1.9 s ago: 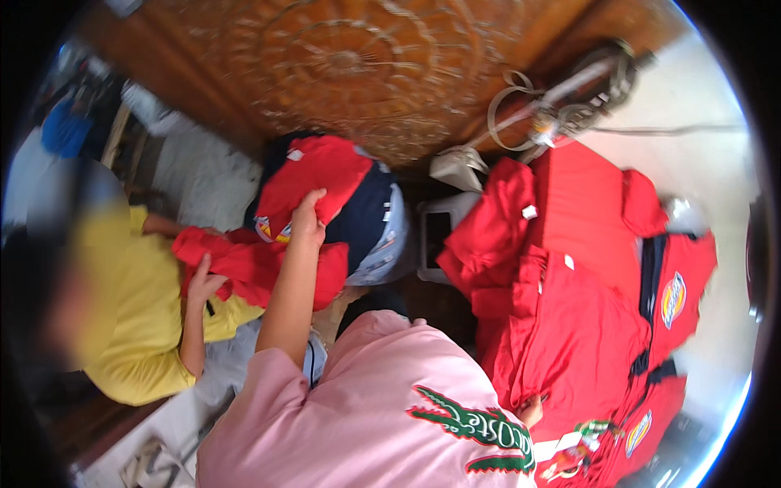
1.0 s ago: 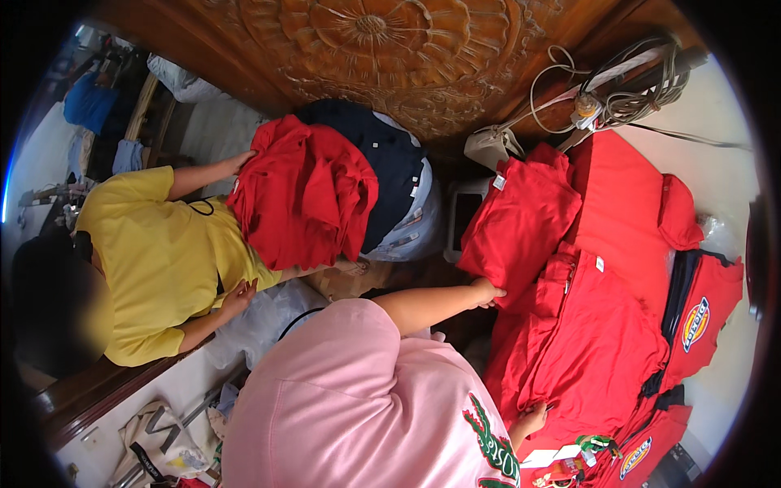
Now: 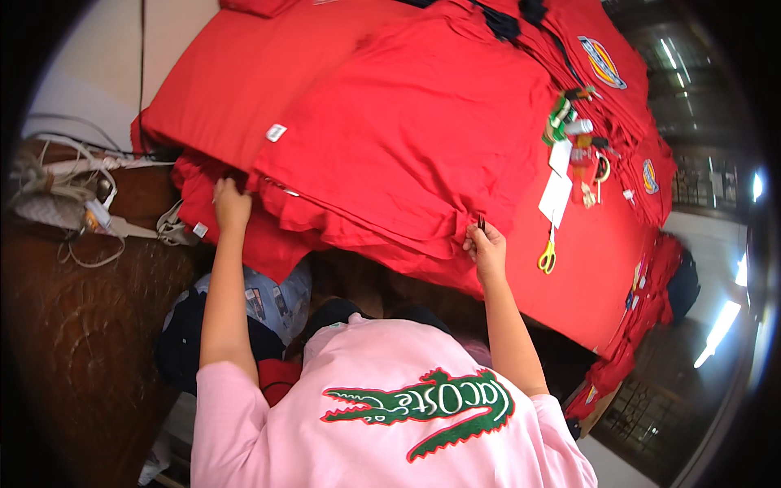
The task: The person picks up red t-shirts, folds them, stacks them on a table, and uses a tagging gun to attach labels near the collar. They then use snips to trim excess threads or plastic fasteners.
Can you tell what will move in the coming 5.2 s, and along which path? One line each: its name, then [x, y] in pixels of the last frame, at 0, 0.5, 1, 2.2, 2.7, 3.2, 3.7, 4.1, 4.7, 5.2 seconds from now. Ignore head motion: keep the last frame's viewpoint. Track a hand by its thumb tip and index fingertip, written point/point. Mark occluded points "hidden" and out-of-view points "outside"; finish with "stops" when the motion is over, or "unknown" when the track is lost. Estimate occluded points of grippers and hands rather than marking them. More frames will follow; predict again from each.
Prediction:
yellow-handled scissors: [549, 249] [549, 249] [549, 249] [549, 249] [549, 249] [549, 249] [549, 244] [547, 258] [432, 191] [428, 191]
blue thread snips: [481, 224] [521, 244] [564, 262] [562, 242] [556, 271] [511, 274] [540, 240] stops
red t-shirt: [409, 128] [453, 133] [510, 151] [483, 129] [447, 136] [446, 143] [440, 135] [443, 138] [472, 118] [476, 116]
folded red t-shirt: [238, 226] [228, 212] stops
left hand: [245, 190]/[231, 178] [473, 230]/[473, 234] [502, 233]/[501, 231] [481, 219]/[475, 216] [321, 140]/[326, 134] [378, 195]/[365, 149] [274, 134]/[286, 130] [313, 170]/[304, 153] [365, 164]/[342, 113] [381, 174]/[345, 106]
right hand: [471, 226]/[469, 232] [486, 238]/[486, 244] [511, 255]/[507, 249] [505, 238]/[516, 212] [528, 276]/[527, 268] [496, 276]/[493, 268] [533, 250]/[543, 245] [538, 263]/[537, 267] [430, 224]/[443, 204] [428, 224]/[441, 202]

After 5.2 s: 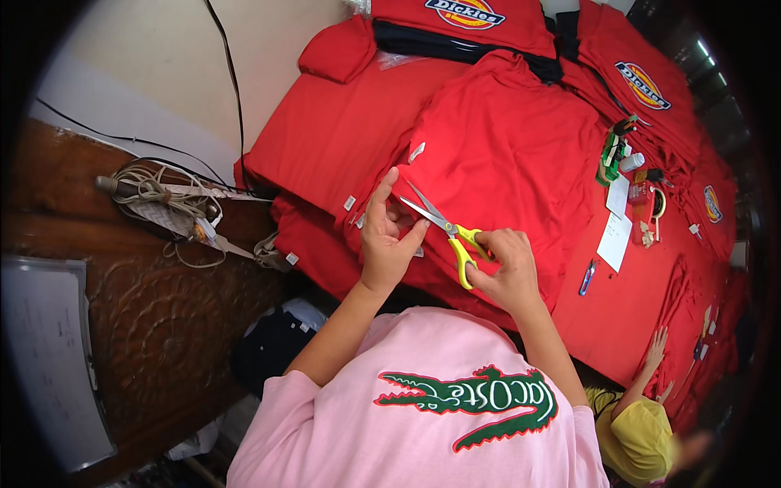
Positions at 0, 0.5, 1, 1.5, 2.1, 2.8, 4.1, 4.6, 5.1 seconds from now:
yellow-handled scissors: [454, 233] [459, 237] [460, 234] [467, 246] [480, 257] stops
red t-shirt: [500, 165] [504, 162] [504, 163] [508, 164] stops
left hand: [426, 221]/[392, 168] [426, 218]/[395, 172] [432, 225]/[401, 175] [434, 232]/[411, 186] [448, 236]/[425, 187] [448, 235]/[419, 186] [447, 241]/[418, 189] [446, 234]/[422, 191] [453, 242]/[419, 192]
right hand: [470, 263]/[480, 244] [471, 268]/[479, 253] [473, 265]/[483, 249] [479, 272]/[488, 261] [490, 284]/[498, 273] [489, 283]/[504, 265] stops

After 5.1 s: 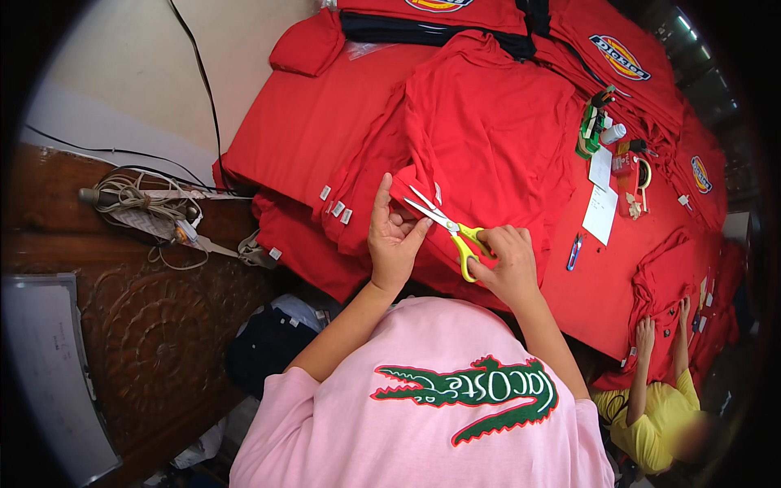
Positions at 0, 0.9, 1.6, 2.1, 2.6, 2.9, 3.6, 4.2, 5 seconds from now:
yellow-handled scissors: [455, 229] [448, 232] [437, 225] [569, 264] [571, 273] [571, 273] [571, 273] [571, 273] [558, 271]
red t-shirt: [488, 140] [485, 141] [488, 140] [476, 156] [468, 165] [457, 175] [491, 116] stops
left hand: [429, 223]/[389, 175] [424, 224]/[375, 177] [424, 232]/[375, 179] [352, 233]/[336, 198] [337, 192]/[339, 184] [310, 228]/[312, 223] [426, 210]/[424, 192] [360, 214]/[366, 206] [471, 283]/[472, 268]
right hand: [471, 259]/[481, 242] [460, 262]/[474, 244] [452, 253]/[465, 243] [563, 274]/[568, 279] [501, 297]/[506, 283] [530, 316]/[528, 306] [573, 237]/[584, 219] [563, 271]/[567, 261] [554, 288]/[563, 291]

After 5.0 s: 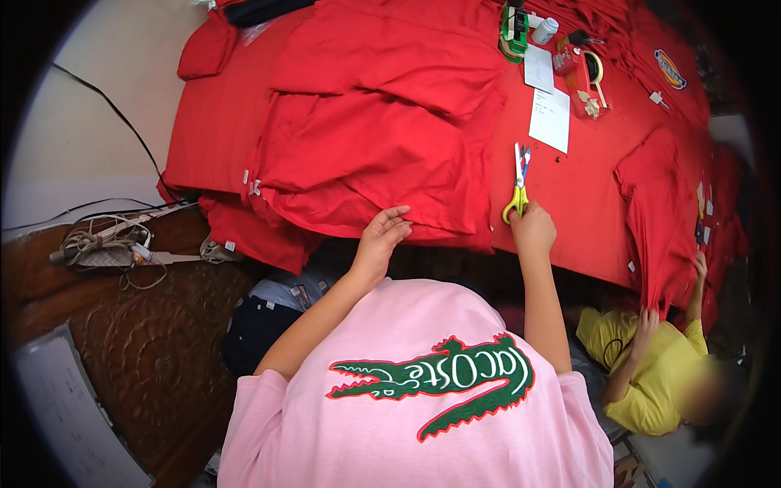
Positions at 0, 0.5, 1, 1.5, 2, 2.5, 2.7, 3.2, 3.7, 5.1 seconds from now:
yellow-handled scissors: [519, 193] [461, 211] [418, 201] [414, 203] [403, 197] [406, 197] [399, 193] [396, 196] [384, 194] [444, 166]
red t-shirt: [378, 165] [372, 157] [364, 150] [358, 147] [358, 146] [362, 142] [359, 141] [356, 144] [351, 145] [342, 163]
left hand: [407, 225]/[407, 209] [392, 193]/[361, 153] [359, 187]/[320, 154] [359, 198]/[338, 173] [368, 201]/[322, 161] [358, 189]/[318, 160] [364, 191]/[319, 155] [349, 190]/[307, 161] [349, 195]/[299, 161] [235, 234]/[255, 187]
right hand: [515, 212]/[527, 213] [463, 237]/[470, 230] [434, 229]/[445, 213] [433, 228]/[443, 209] [424, 224]/[430, 203] [423, 223]/[431, 208] [419, 220]/[427, 204] [410, 225]/[420, 210] [400, 223]/[409, 209] [419, 208]/[423, 190]

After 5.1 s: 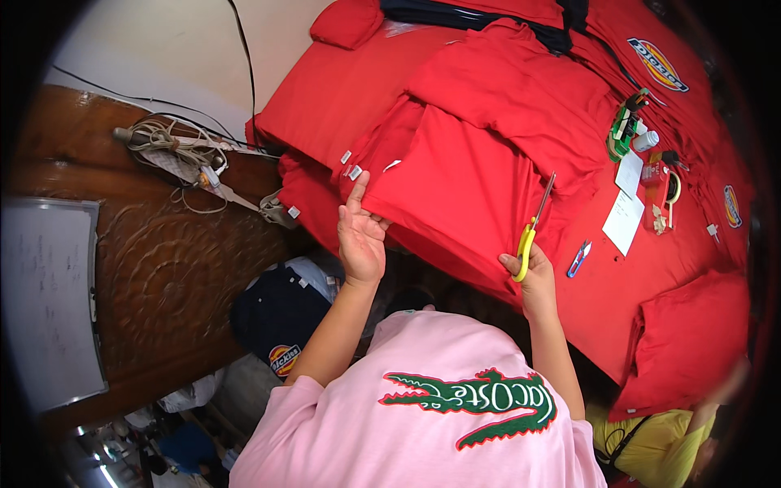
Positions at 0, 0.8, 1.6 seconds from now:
yellow-handled scissors: [531, 229] [473, 232] [604, 246]
red t-shirt: [454, 189] [459, 190] [471, 211]
left hand: [338, 206]/[369, 172] [368, 210]/[361, 197] [353, 145]/[370, 133]
right hand: [501, 257]/[509, 243] [487, 253]/[498, 235] [589, 262]/[590, 260]

